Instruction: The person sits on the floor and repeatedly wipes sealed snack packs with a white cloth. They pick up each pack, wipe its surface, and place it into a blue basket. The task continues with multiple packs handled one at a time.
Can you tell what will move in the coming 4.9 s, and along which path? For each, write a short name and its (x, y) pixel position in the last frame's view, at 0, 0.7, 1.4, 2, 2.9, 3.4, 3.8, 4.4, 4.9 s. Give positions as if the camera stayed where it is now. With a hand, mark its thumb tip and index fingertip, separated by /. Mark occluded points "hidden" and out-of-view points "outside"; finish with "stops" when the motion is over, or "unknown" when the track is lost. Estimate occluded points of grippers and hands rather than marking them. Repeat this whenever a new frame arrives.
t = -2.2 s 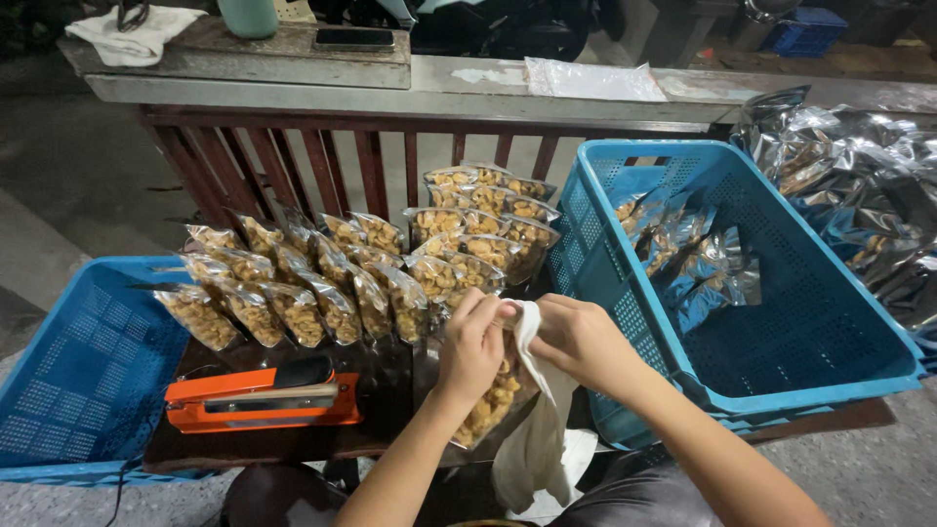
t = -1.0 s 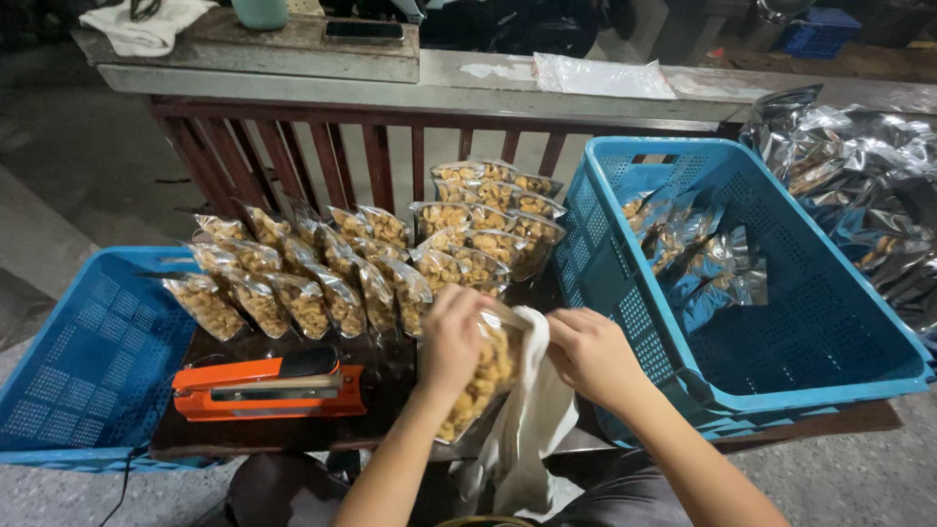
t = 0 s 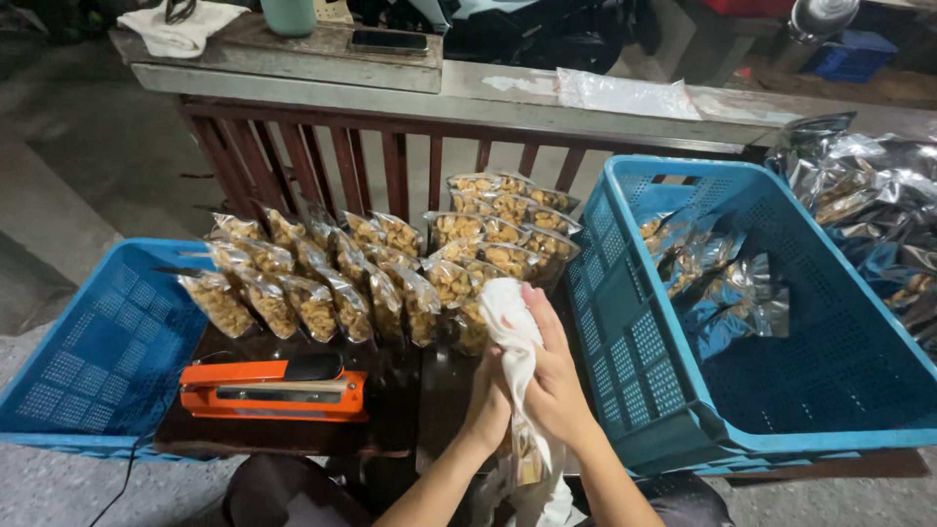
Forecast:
white cloth: (521, 381) (540, 371) (547, 375) (529, 428) (533, 366) (526, 392) (561, 380) (554, 430) (543, 414)
clear and silver snack pack: (512, 388) (520, 374) (503, 349) (477, 329) (510, 347) (509, 336) (539, 339) (586, 333) (558, 310)
left hand: (496, 353)/(517, 326) (516, 377)/(507, 316) (511, 372)/(495, 331) (430, 325)/(451, 296) (486, 351)/(496, 322) (498, 351)/(482, 316) (541, 358)/(525, 327) (589, 317)/(590, 295) (569, 295)/(573, 282)
right hand: (509, 361)/(502, 322) (521, 360)/(536, 318) (520, 398)/(541, 353) (579, 364)/(525, 354) (503, 341)/(518, 300) (506, 367)/(506, 332) (549, 381)/(543, 356) (571, 389)/(588, 363) (552, 323)/(565, 310)

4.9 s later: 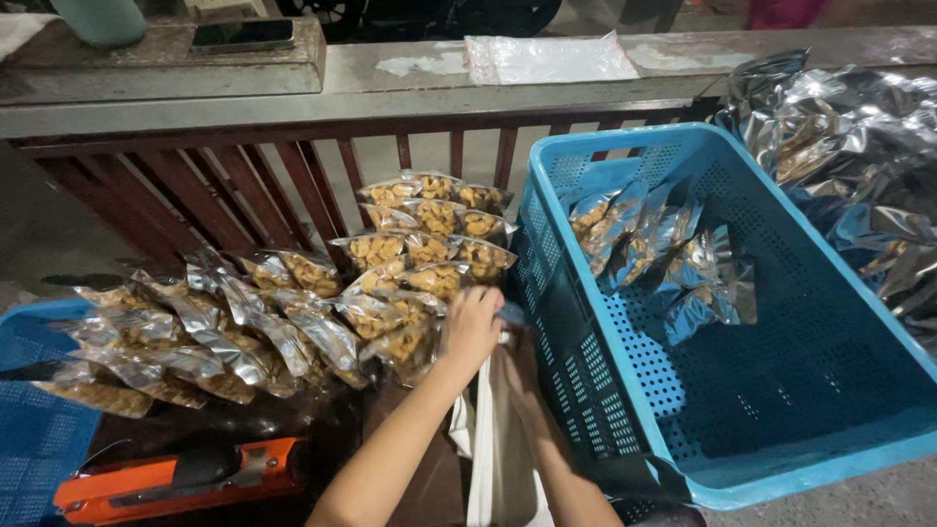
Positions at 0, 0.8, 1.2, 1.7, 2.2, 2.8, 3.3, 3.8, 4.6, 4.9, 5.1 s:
white cloth: (495, 446) (492, 465) (580, 389) (741, 430) (728, 415) (536, 464) (496, 454) (490, 477) (480, 472) (468, 482) (468, 486)
clear and silver snack pack: (495, 329) (490, 294) stops
clear and silver snack pack: (709, 305) (709, 305) (709, 305) (723, 300) (745, 268) (450, 427) (430, 456) (450, 494) (436, 525) (424, 491) (422, 481)
left hand: (497, 318)/(500, 302) (505, 369)/(495, 368) (630, 223)/(626, 217) (775, 336)/(761, 320) (758, 240)/(749, 236) (451, 336)/(451, 331) (413, 384)/(401, 381) (440, 420)/(446, 402) (436, 426)/(450, 407) (425, 426)/(441, 400) (436, 426)/(447, 408)
right hand: (494, 339)/(508, 321) (505, 404)/(524, 396) (694, 429)/(647, 373) (866, 388)/(841, 356) (911, 395)/(854, 348) (543, 402)/(532, 371) (477, 407)/(484, 375) (470, 425)/(465, 392) (477, 452)/(453, 427) (464, 455)/(444, 423) (460, 452)/(450, 420)

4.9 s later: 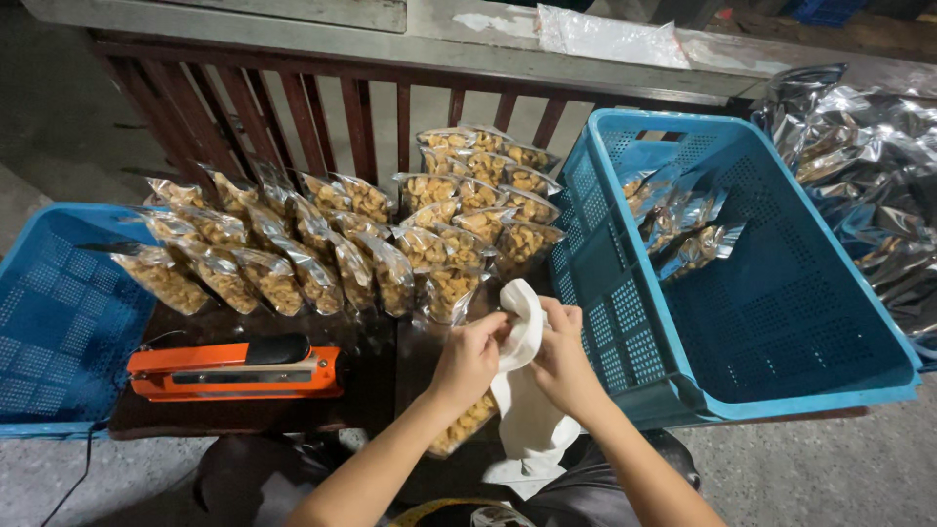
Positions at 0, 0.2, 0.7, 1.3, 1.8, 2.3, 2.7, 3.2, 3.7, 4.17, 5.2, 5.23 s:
white cloth: (527, 384) (531, 384) (533, 395) (527, 397) (535, 392) (519, 392) (525, 405) (543, 389) (523, 404) (524, 402) (522, 373) (520, 374)
clear and silver snack pack: (471, 398) (473, 388) (453, 383) (456, 399) (467, 382) (456, 367) (460, 396) (476, 383) (473, 386) (473, 369) (501, 344) (499, 352)
left hand: (494, 334)/(510, 314) (508, 333)/(518, 320) (481, 304)/(483, 306) (513, 330)/(514, 335) (489, 304)/(493, 306) (481, 294)/(486, 296) (496, 328)/(508, 329) (497, 314)/(495, 315) (498, 316)/(497, 320) (471, 306)/(478, 305) (500, 322)/(488, 282) (489, 316)/(488, 282)
right hand: (523, 363)/(511, 334) (525, 358)/(521, 329) (546, 390)/(532, 368) (515, 378)/(517, 340) (543, 378)/(547, 350) (532, 371)/(532, 354) (530, 393)/(534, 351) (574, 342)/(565, 336) (509, 347)/(505, 316) (529, 367)/(532, 331) (533, 345)/(519, 337) (524, 355)/(513, 329)

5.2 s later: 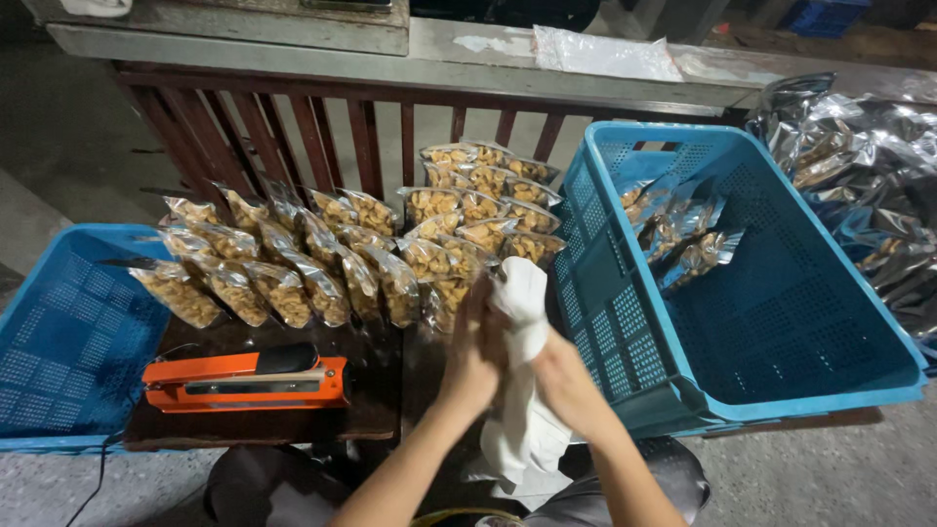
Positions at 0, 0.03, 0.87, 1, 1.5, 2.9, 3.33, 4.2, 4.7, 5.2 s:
white cloth: (520, 373) (517, 373) (521, 335) (517, 365) (519, 405) (530, 364) (527, 405) (547, 402) (544, 391) (578, 391)
clear and silver snack pack: (498, 344) (495, 352) (492, 319) (476, 305) (490, 306) (503, 308) (492, 298) (544, 294) (533, 272) hidden
left hand: (497, 324)/(485, 287) (486, 319)/(485, 287) (503, 341)/(495, 299) (469, 306)/(469, 288) (445, 281)/(465, 275) (503, 337)/(489, 287) (449, 273)/(470, 246) (546, 284)/(545, 270) (537, 266)/(543, 238) (611, 289)/(611, 289)
right hand: (530, 346)/(516, 339) (520, 355)/(509, 330) (506, 339)/(514, 300) (492, 375)/(507, 334) (552, 367)/(549, 337) (504, 366)/(512, 332) (537, 378)/(542, 344) (534, 308)/(550, 287) (540, 296)/(549, 283) (607, 308)/(618, 265)

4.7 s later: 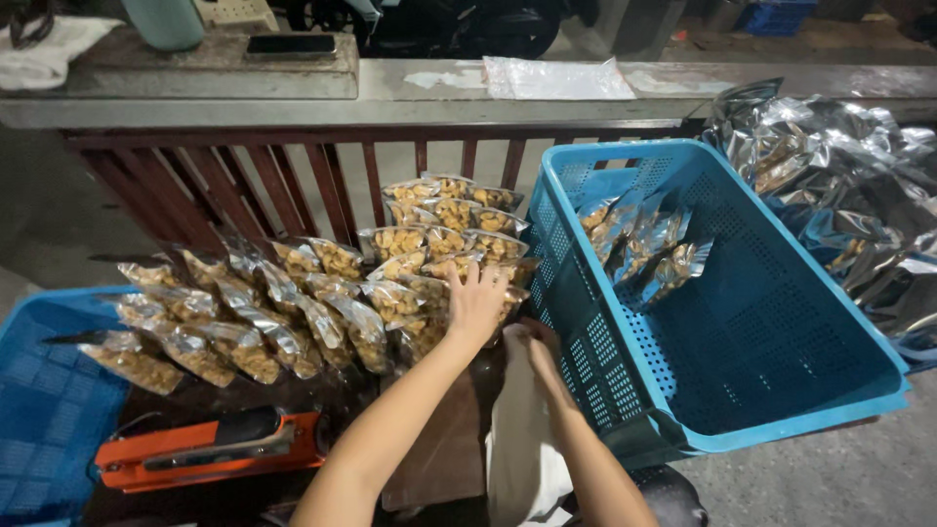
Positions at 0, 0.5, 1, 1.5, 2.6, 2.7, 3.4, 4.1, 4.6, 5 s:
white cloth: (524, 427) (538, 438) (589, 371) (674, 375) (586, 416) (542, 424) (493, 435) (496, 399) (499, 430) (502, 448)
clear and silver snack pack: (498, 306) hidden hidden hidden hidden hidden (480, 317) stops
clear and silver snack pack: (611, 234) (611, 234) (611, 234) (618, 239) (482, 412) (462, 417) (448, 419) (422, 453) (449, 485) (439, 475)
left hand: (501, 299)/(504, 271) (562, 327)/(564, 325) (609, 248)/(605, 241) (631, 257)/(617, 232) (473, 296)/(479, 300) (446, 316)/(457, 321) (452, 345)/(445, 343) (455, 368)/(446, 353) (460, 371)/(466, 368) (465, 372)/(471, 369)
right hand: (511, 328)/(520, 313) (561, 346)/(569, 300) (697, 378)/(652, 352) (806, 348)/(789, 334) (651, 343)/(620, 331) (574, 362)/(551, 346) (504, 360)/(495, 345) (481, 409)/(485, 376) (485, 403)/(477, 377) (493, 407)/(484, 384)

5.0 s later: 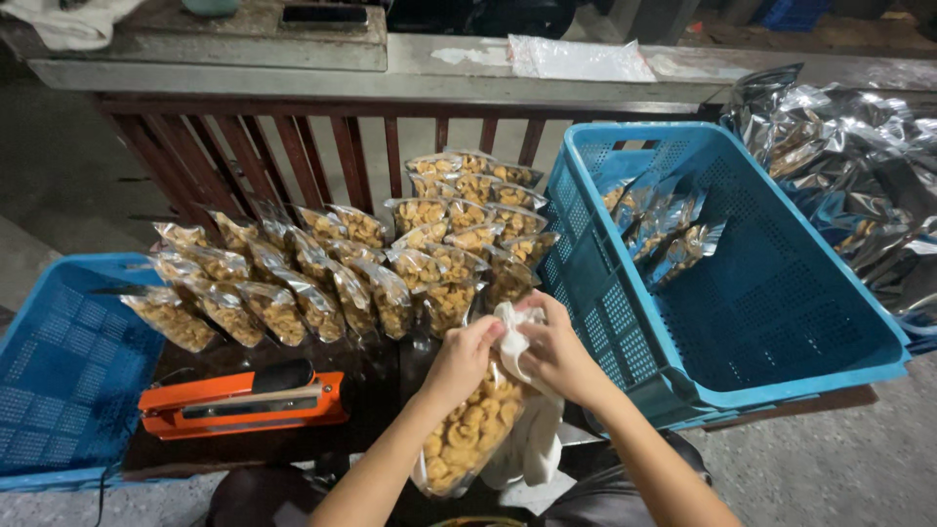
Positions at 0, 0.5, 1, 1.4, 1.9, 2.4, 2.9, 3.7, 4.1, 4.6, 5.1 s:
white cloth: (530, 395) (526, 397) (544, 397) (522, 410) (517, 411) (518, 407) (525, 408) (509, 368) (509, 321) (514, 358) (506, 376)
clear and silver snack pack: (471, 417) (471, 385) (477, 381) (483, 379) (475, 371) (469, 371) (483, 368) (487, 322) (481, 317) (468, 285) (462, 295)
left hand: (498, 324)/(501, 323) (492, 321)/(506, 311) (474, 311)/(481, 306) (500, 319)/(506, 315) (483, 309)/(489, 305) (472, 299)/(481, 295) (465, 281)/(470, 290) (460, 315)/(500, 303) (456, 326)/(495, 302) (450, 285)/(471, 270) (426, 293)/(459, 277)
right hand: (522, 359)/(514, 337) (532, 362)/(525, 342) (582, 344)/(575, 321) (518, 340)/(515, 315) (525, 351)/(524, 323) (522, 362)/(521, 339) (548, 343)/(543, 339) (495, 377)/(488, 330) (496, 339)/(501, 299) (496, 360)/(524, 308) (493, 373)/(524, 315)

